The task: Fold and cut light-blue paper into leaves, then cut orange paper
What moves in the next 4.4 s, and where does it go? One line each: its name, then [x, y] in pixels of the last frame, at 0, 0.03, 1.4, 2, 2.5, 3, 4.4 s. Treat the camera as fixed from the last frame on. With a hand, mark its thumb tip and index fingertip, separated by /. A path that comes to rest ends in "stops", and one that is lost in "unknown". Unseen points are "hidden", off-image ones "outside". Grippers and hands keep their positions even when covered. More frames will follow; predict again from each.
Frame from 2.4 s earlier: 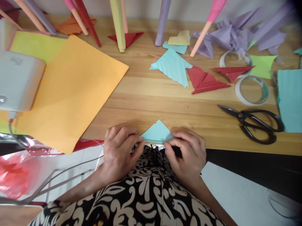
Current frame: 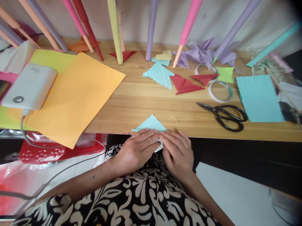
light-blue pleated paper piece: [151, 126] [151, 125] [155, 137] [151, 122] [151, 122] [151, 123] [147, 121]
left hand: [155, 149]/[162, 144] [154, 149]/[162, 144] [148, 129]/[147, 135] [145, 113]/[145, 117] [143, 113]/[150, 116] [146, 118]/[148, 117] [135, 117]/[141, 112]
right hand: [167, 146]/[159, 138] [167, 145]/[159, 137] [166, 133]/[163, 136] [159, 116]/[156, 117] [162, 116]/[156, 117] [163, 121]/[154, 117] [157, 115]/[157, 119]

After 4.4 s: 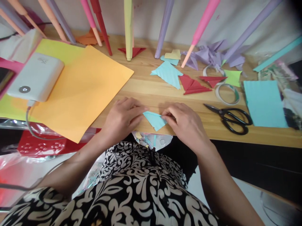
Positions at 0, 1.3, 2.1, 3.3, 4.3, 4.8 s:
light-blue pleated paper piece: [155, 119] [157, 119] [158, 118] [159, 118] [158, 121] [160, 132]
left hand: [143, 114]/[148, 110] [150, 123]/[151, 127] [154, 120]/[153, 125] [136, 118]/[134, 123] [159, 147]/[166, 146] [155, 136]/[162, 133]
right hand: [164, 114]/[164, 118] [163, 127]/[162, 128] [161, 123]/[163, 127] [173, 125]/[174, 124] [167, 134]/[164, 126] [170, 136]/[167, 138]

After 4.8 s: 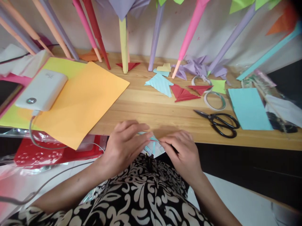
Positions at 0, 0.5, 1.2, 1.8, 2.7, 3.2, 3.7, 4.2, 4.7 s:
light-blue pleated paper piece: [152, 136] [151, 132] [149, 130] [150, 130] [147, 129] [148, 130] [151, 122] [151, 126] [151, 126]
left hand: [147, 140]/[153, 137] [149, 124]/[147, 128] [148, 123]/[147, 127] [141, 126]/[145, 126] [127, 126]/[132, 125] [146, 127]/[146, 127] [146, 122]/[146, 126] [148, 129]/[148, 133] [148, 128]/[145, 131]
right hand: [162, 141]/[159, 142] [159, 127]/[159, 129] [154, 124]/[153, 127] [166, 131]/[154, 128] [154, 125]/[155, 126] [154, 127]/[155, 130] [162, 125]/[156, 125] [155, 132]/[154, 133] [153, 129]/[156, 133]

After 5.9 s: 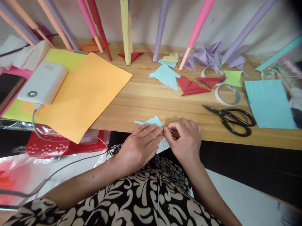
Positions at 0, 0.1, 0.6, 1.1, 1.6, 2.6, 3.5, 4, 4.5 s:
light-blue pleated paper piece: [153, 122] [154, 123] [154, 122] [153, 127] [154, 138] [153, 127] [154, 127] [152, 127] [151, 127]
left hand: [159, 147]/[166, 138] [157, 145]/[164, 137] [155, 144]/[162, 138] [142, 135]/[149, 129] [149, 135]/[148, 139] [145, 121]/[151, 123] [136, 125]/[142, 125] [137, 125]/[143, 125] [129, 121]/[137, 121]
right hand: [165, 126]/[168, 130] [167, 126]/[170, 129] [163, 136]/[157, 127] [160, 135]/[157, 132] [162, 136]/[159, 139] [163, 125]/[156, 124] [182, 131]/[167, 126] [160, 124]/[159, 123] [158, 123]/[159, 126]

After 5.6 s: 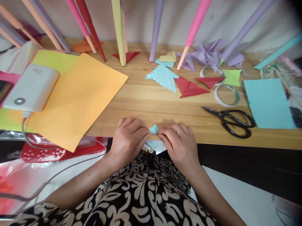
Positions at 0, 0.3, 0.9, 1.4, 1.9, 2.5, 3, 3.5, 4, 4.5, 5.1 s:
light-blue pleated paper piece: [154, 130] [154, 129] [154, 129] [155, 129] [153, 128] [154, 130] [151, 129] [173, 115] [156, 115] [139, 125] [140, 128]
left hand: [150, 132]/[149, 134] [151, 130]/[148, 132] [149, 143]/[157, 141] [149, 146]/[157, 141] [146, 145]/[154, 139] [137, 143]/[145, 138] [136, 143]/[146, 138] [138, 134]/[144, 128] [156, 120]/[150, 129] [151, 140]/[154, 141] [142, 129]/[141, 139]
right hand: [159, 132]/[159, 135] [158, 131]/[160, 135] [158, 130]/[160, 133] [178, 133]/[177, 134] [161, 145]/[154, 131] [171, 145]/[165, 131] [158, 142]/[156, 131] [175, 126]/[172, 128] [153, 126]/[154, 130] [155, 137]/[146, 130] [236, 122]/[235, 111]

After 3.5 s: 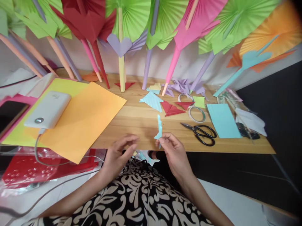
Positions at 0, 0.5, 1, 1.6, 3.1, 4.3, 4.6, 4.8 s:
light-blue pleated paper piece: [159, 130] [148, 130] [137, 137] [137, 140] [137, 132] stops
black scissors: [199, 131] [199, 131] [199, 131] [197, 130] [158, 154] stops
left hand: [136, 144]/[140, 139] [148, 134]/[144, 140] [145, 147]/[147, 149] [139, 140]/[138, 148] [137, 131]/[132, 141] [139, 131]/[136, 143] stops
right hand: [160, 138]/[159, 139] [146, 138]/[147, 141] [148, 146]/[141, 141] [202, 134]/[202, 127] [150, 152]/[146, 146] [149, 153]/[143, 148] stops

